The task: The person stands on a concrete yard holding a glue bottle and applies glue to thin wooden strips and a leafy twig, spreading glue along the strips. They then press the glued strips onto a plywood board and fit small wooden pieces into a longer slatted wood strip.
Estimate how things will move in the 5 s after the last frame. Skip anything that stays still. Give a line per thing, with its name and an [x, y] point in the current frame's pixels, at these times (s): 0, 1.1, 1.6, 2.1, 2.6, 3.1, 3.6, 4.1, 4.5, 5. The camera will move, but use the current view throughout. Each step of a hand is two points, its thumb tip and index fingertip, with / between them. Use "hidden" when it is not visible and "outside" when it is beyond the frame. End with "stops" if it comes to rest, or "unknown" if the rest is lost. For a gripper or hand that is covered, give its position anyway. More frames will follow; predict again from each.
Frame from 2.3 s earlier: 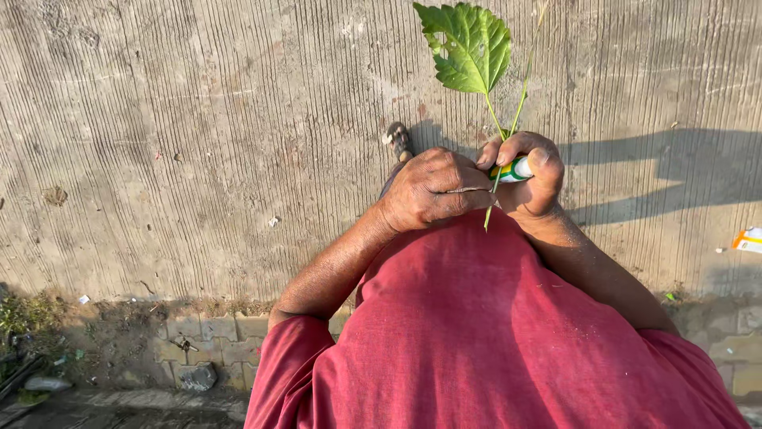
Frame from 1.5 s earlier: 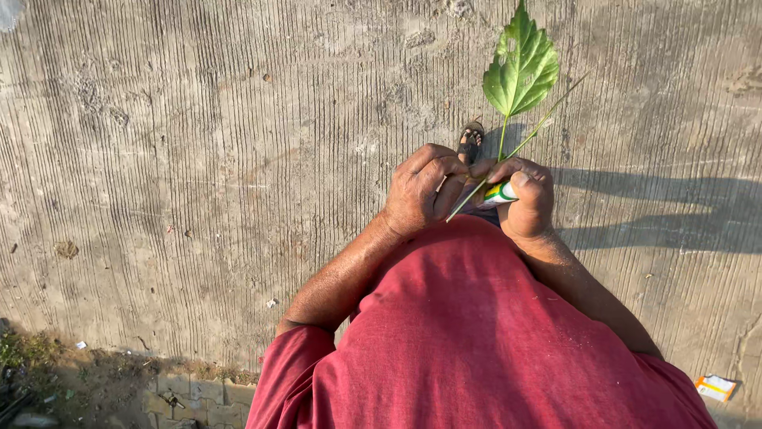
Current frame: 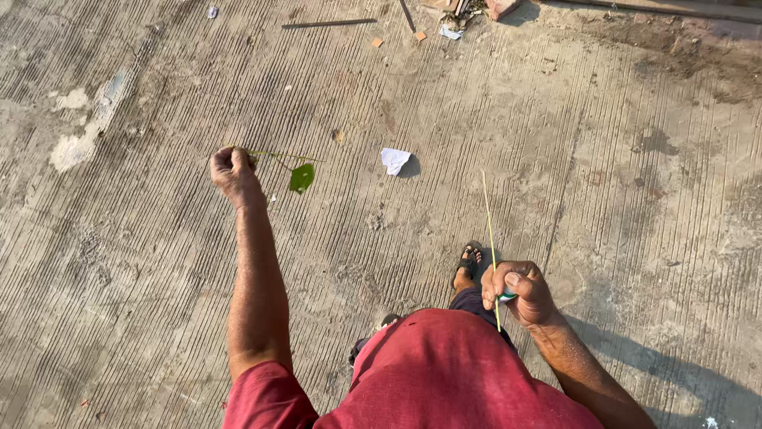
green and yellow glue bottle: [507, 294] outside outside outside outside outside outside outside outside outside
thin bare green twig: [492, 248] outside outside outside outside outside outside outside outside outside
green leaf on a stalk: [300, 176] [326, 194] stops
left hand: [234, 141]/[233, 142] outside outside outside outside outside outside outside outside outside
right hand: [509, 278]/[501, 294] outside outside outside outside outside outside outside outside outside

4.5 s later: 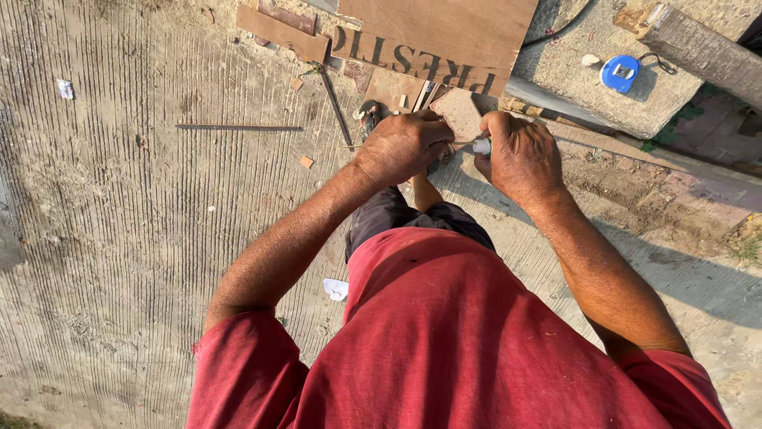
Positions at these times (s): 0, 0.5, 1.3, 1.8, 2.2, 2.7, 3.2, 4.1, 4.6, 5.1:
green and yellow glue bottle: [485, 145] [447, 144] [429, 98] [425, 86] [418, 84] [417, 72] [417, 71] [413, 68] [412, 68] [406, 70]
thin bare green twig: [423, 144] [395, 143] [343, 94] [341, 89] [332, 80] [348, 89] [354, 73] [370, 70] [361, 71] hidden
left hand: [443, 149]/[449, 140] [425, 143]/[428, 137] [344, 94]/[343, 91] [343, 85]/[342, 83] [347, 78]/[344, 77] [362, 81]/[361, 81] [368, 78]/[368, 71] [372, 68]/[370, 67] [356, 68]/[355, 69] unknown
right hand: [479, 157]/[490, 125] [445, 153]/[447, 123] [426, 102]/[431, 81] [426, 89]/[427, 69] [414, 95]/[417, 61] [423, 86]/[417, 58] [422, 78]/[415, 62] [419, 73]/[408, 59] [416, 72]/[409, 58] [409, 75]/[402, 61]

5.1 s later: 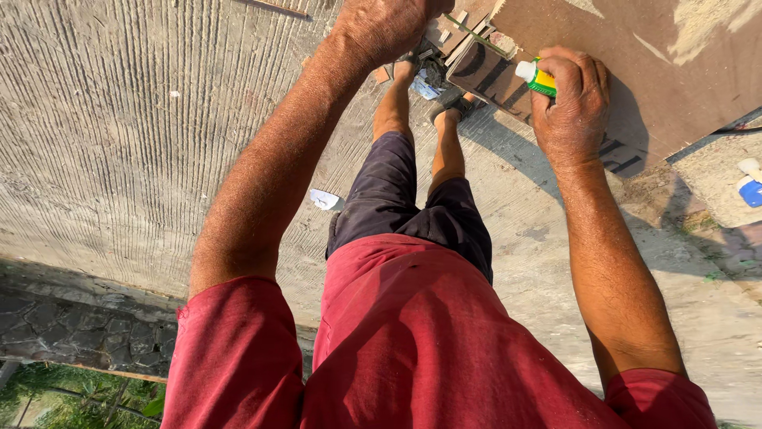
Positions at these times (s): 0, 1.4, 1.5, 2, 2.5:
green and yellow glue bottle: [541, 79] [520, 82] [520, 82] [520, 82] [528, 80]
thin bare green twig: hidden [396, 8] [390, 2] [388, 14] [409, 25]
right hand: [538, 81]/[545, 69] [510, 83]/[525, 68] [510, 81]/[525, 67] [512, 81]/[526, 69] [521, 80]/[532, 68]

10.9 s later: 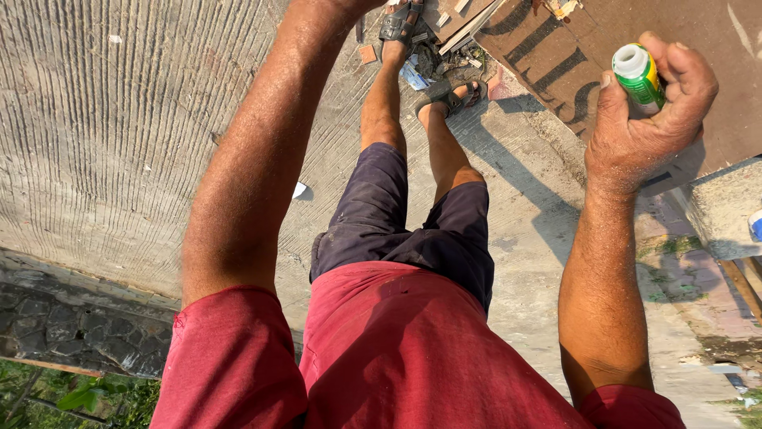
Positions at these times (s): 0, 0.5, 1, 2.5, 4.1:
green and yellow glue bottle: [639, 79] [626, 134] [611, 148] [596, 131] [655, 124]
thin bare green twig: hidden outside hidden [525, 116] [488, 14]
right hand: [612, 77]/[670, 55] [599, 124]/[643, 121] [589, 138]/[629, 135] [600, 135]/[610, 129] [639, 131]/[668, 121]

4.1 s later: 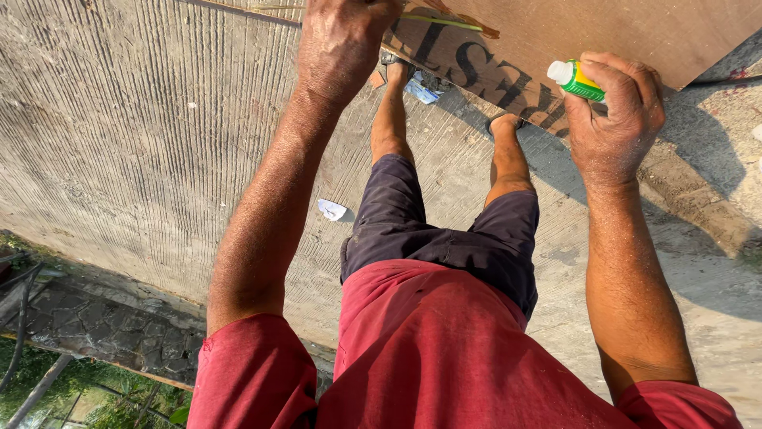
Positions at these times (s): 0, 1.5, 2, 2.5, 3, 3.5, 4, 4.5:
green and yellow glue bottle: [579, 80] [584, 95] [594, 93] [597, 96] [603, 96] stops
thin bare green twig: [375, 13] [485, 57] [458, 44] [440, 28] [449, 33] [438, 27] [434, 28] [484, 54]
left hand: [374, 11]/[382, 2] [517, 73]/[521, 61] [482, 48]/[478, 39] [457, 36]/[463, 26] [460, 40]/[470, 30] [453, 37]/[463, 27] [452, 37]/[458, 29] [512, 70]/[516, 58]
right hand: [571, 91]/[583, 73] [580, 103]/[590, 88] [588, 103]/[602, 90] [582, 102]/[603, 90] [591, 106]/[610, 91] [595, 109]/[613, 94] [593, 103]/[612, 94] [604, 112]/[611, 94]

